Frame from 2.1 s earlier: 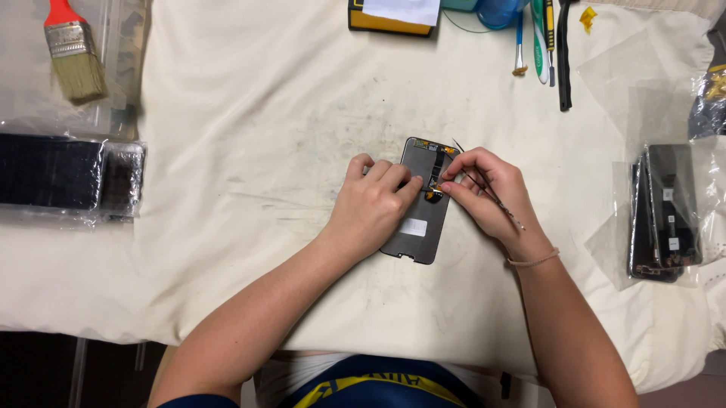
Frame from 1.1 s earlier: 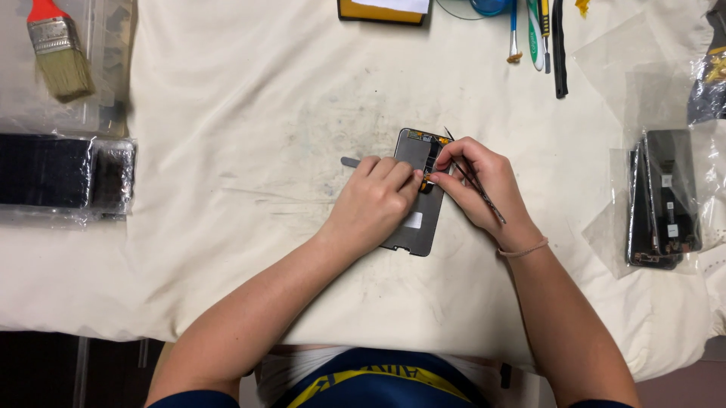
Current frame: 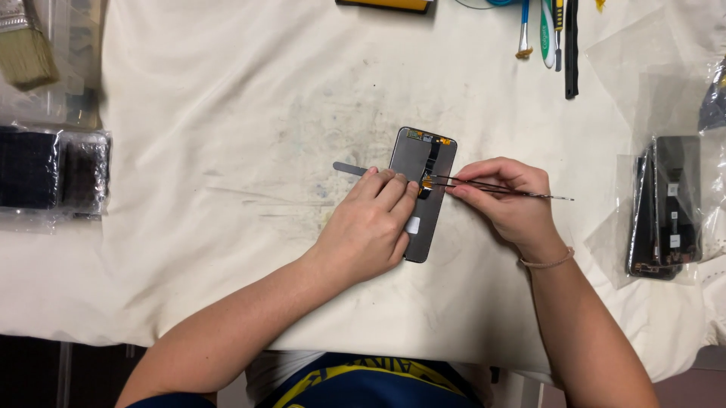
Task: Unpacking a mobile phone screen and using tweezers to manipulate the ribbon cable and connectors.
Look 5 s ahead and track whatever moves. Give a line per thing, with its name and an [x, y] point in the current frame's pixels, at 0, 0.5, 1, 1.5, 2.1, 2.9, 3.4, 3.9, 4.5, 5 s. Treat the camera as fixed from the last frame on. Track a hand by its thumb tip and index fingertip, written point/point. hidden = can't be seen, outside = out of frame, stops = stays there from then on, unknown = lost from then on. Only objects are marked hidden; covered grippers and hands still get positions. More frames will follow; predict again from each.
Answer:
left hand: [403, 224]/[414, 184] [399, 232]/[424, 185] [398, 237]/[426, 184] [401, 236]/[427, 184] stops

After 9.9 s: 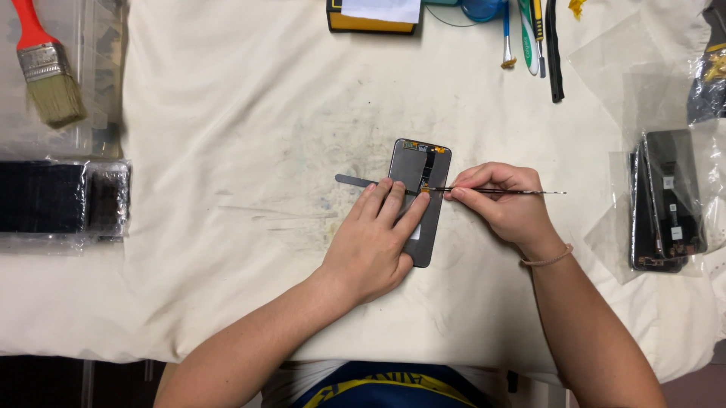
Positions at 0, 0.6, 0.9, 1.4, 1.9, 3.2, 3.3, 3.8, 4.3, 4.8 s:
black tweezers: [497, 190] [492, 195] [491, 195] [514, 178] [514, 181] [533, 199] [531, 197] [528, 193] [548, 176] [487, 154]
black tweezers: [374, 185] [373, 186] [373, 186] [373, 187] [373, 187] [374, 186] [373, 185] [377, 186] [374, 192] [356, 160]
left hand: [401, 249]/[425, 195] [401, 250]/[425, 194] [401, 251]/[424, 195] [399, 251]/[424, 196] [399, 251]/[424, 197] [415, 255]/[424, 199] [434, 268]/[422, 201] [420, 234]/[427, 198] [375, 194]/[379, 194] [371, 163]/[376, 161]
right hand: [454, 192]/[458, 188] [448, 195]/[451, 190] [445, 194]/[450, 189] [474, 160]/[485, 164] [476, 162]/[485, 160] [502, 166]/[505, 167] [499, 162]/[506, 165] [494, 161]/[488, 152] [487, 158]/[501, 140] [434, 148]/[443, 147]

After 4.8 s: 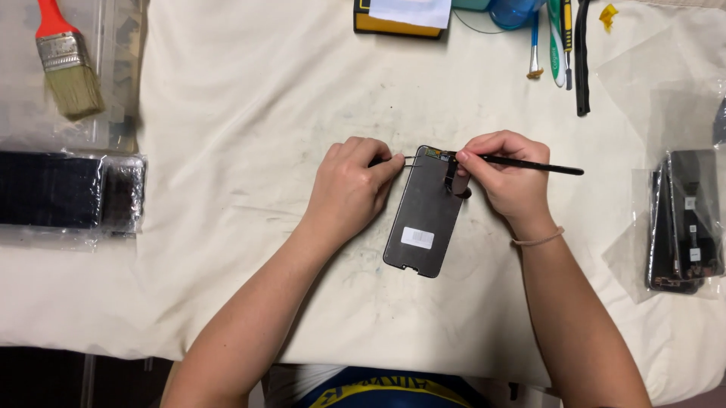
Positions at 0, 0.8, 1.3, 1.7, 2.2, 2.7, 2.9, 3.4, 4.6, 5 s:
left hand: [396, 165]/[400, 163] [412, 191]/[402, 154] stops

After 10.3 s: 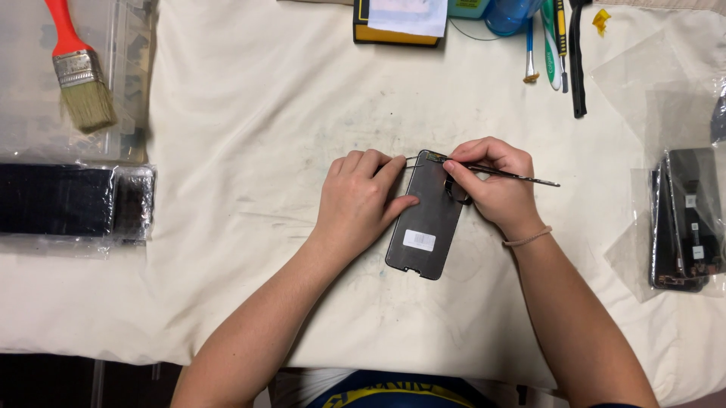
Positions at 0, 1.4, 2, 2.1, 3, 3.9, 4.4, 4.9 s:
black tweezers: [497, 172] [504, 171] [503, 171] [500, 171] [507, 172] [533, 192] [537, 183] [537, 181]
left hand: [412, 200]/[400, 162] [412, 199]/[400, 161] [411, 199]/[398, 161] [411, 200]/[398, 162] [411, 200]/[398, 162] [419, 223]/[458, 167] [452, 250]/[460, 179] [455, 246]/[444, 195]
right hand: [447, 163]/[456, 161] [453, 159]/[462, 157] [453, 160]/[462, 159] [450, 161]/[460, 160] [453, 162]/[463, 162] [480, 173]/[493, 176] [486, 161]/[496, 168] [483, 160]/[497, 158]

